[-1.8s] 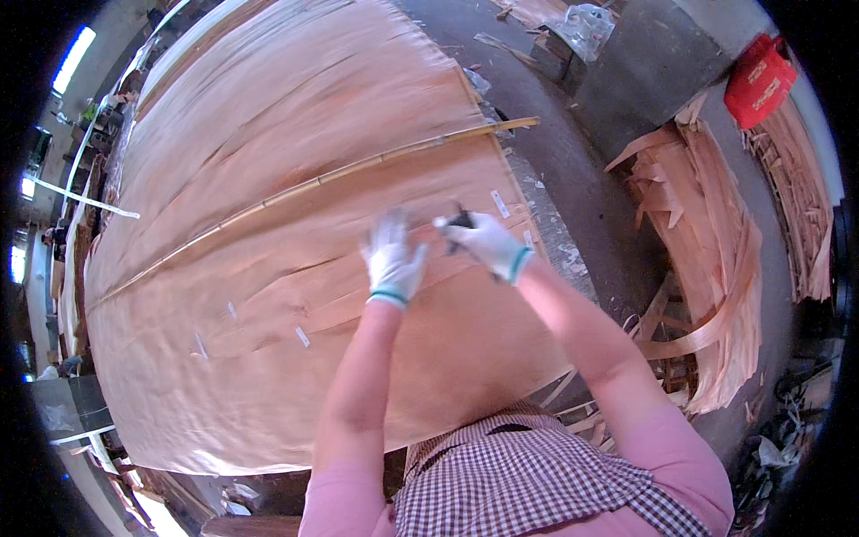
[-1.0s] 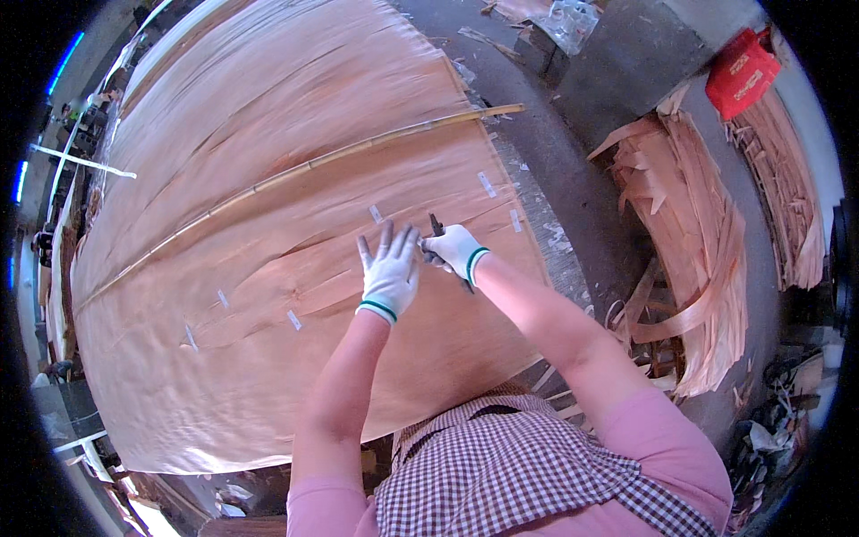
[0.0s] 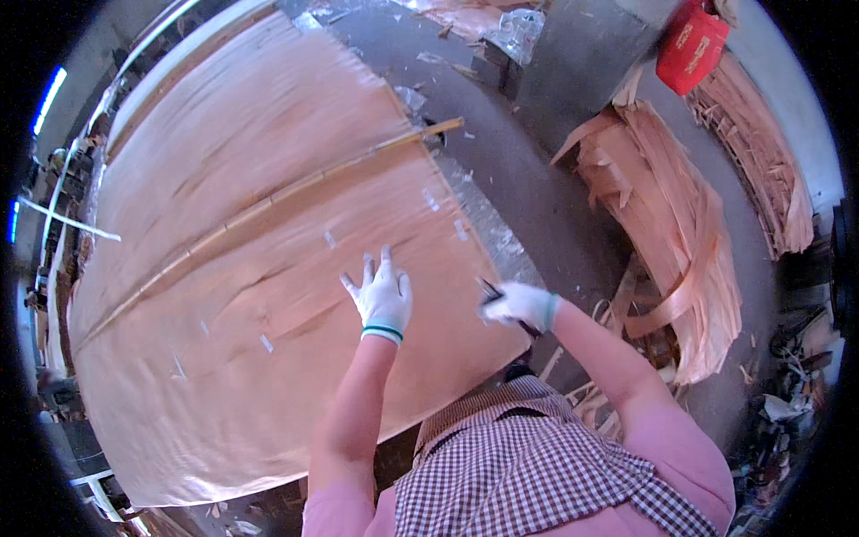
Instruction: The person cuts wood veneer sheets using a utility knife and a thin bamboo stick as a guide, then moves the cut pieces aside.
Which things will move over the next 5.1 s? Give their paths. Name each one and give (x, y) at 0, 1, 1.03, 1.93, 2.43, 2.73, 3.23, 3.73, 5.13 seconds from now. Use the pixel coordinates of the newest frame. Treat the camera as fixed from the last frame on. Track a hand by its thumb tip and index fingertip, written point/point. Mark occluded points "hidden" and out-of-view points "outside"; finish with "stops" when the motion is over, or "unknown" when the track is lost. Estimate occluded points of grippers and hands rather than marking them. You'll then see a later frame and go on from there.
black utility knife: (495, 294) (585, 198) (579, 193) (418, 61) hidden hidden hidden hidden (536, 518)
thin bamboo stick: (242, 217) (242, 217) (242, 217) (271, 125) (284, 71) (414, 103) (477, 171) (579, 372) outside
large taped veneer sheet: (262, 329) (262, 329) (262, 329) (262, 329) (229, 334) (241, 317) (261, 309) (359, 469) outside
left hand: (405, 278)/(388, 249) (456, 224)/(419, 204) (455, 226)/(419, 206) (395, 103)/(360, 112) (366, 148)/(357, 151) (363, 102)/(358, 107) (427, 128)/(378, 165) (578, 405)/(563, 418) outside
right hand: (486, 317)/(491, 320) (580, 198)/(577, 203) (575, 195)/(573, 200) (428, 70)/(427, 73) (419, 59)/(411, 61) (499, 103)/(491, 101) (486, 180)/(483, 176) (635, 365)/(615, 373) (532, 526)/(535, 522)

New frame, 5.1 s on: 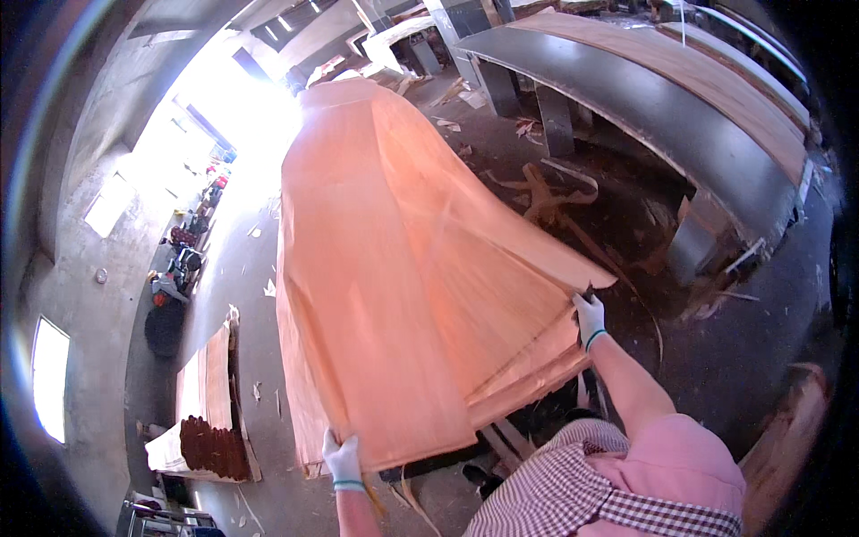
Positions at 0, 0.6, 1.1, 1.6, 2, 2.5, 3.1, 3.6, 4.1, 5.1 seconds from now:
black utility knife: (588, 295) (527, 374) (551, 367) (562, 342) (592, 330) (597, 312) (607, 321) hidden hidden (535, 430)
large taped veneer sheet: (396, 275) (371, 296) (429, 302) (408, 300) (389, 296) (392, 290) (393, 290) (409, 294) (423, 313) (388, 336)
left hand: (353, 440)/(347, 428) (342, 415)/(337, 404) (333, 436)/(337, 441) (331, 434)/(328, 435) (333, 452)/(334, 455) (337, 430)/(338, 435) (346, 438)/(347, 444) (320, 449)/(320, 450) (323, 447)/(319, 446) (399, 432)/(381, 422)
right hand: (575, 293)/(577, 299) (517, 369)/(518, 371) (545, 356)/(544, 357) (552, 329)/(554, 335) (577, 324)/(583, 323) (585, 308)/(587, 309) (595, 318)/(597, 325) (580, 342)/(581, 347) (574, 340)/(576, 343) (532, 418)/(531, 421)

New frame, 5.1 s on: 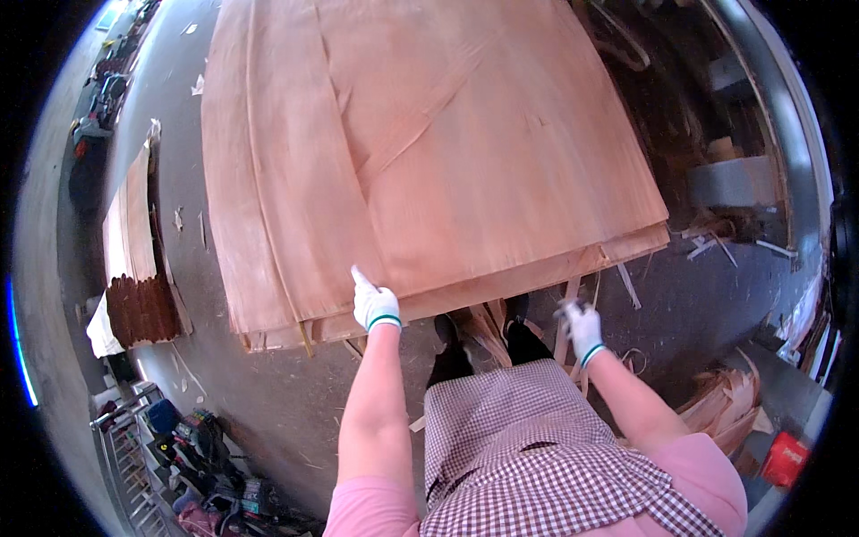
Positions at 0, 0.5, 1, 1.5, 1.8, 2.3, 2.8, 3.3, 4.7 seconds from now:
black utility knife: (569, 317) (406, 263) (271, 323) (332, 291) (359, 211) (372, 238) (359, 225) (358, 238) (388, 260)
large taped veneer sheet: (403, 134) (337, 140) (292, 185) (278, 192) (244, 221) stops
long narrow veneer strip: (423, 121) (423, 121) (423, 121) (423, 121) (423, 121) (364, 183) (353, 164) (353, 164) (366, 169)
left hand: (380, 289)/(352, 270) (323, 276)/(318, 260) (225, 277)/(225, 264) (225, 316)/(215, 300) (316, 319)/(321, 301) (346, 332)/(350, 308) stops
right hand: (569, 300)/(564, 302) (395, 272)/(412, 267) (265, 330)/(276, 330) (316, 293)/(333, 287) (340, 218)/(362, 214) (351, 237)/(363, 237) (346, 232)/(358, 231) (349, 244)/(358, 244) (390, 232)/(388, 235)

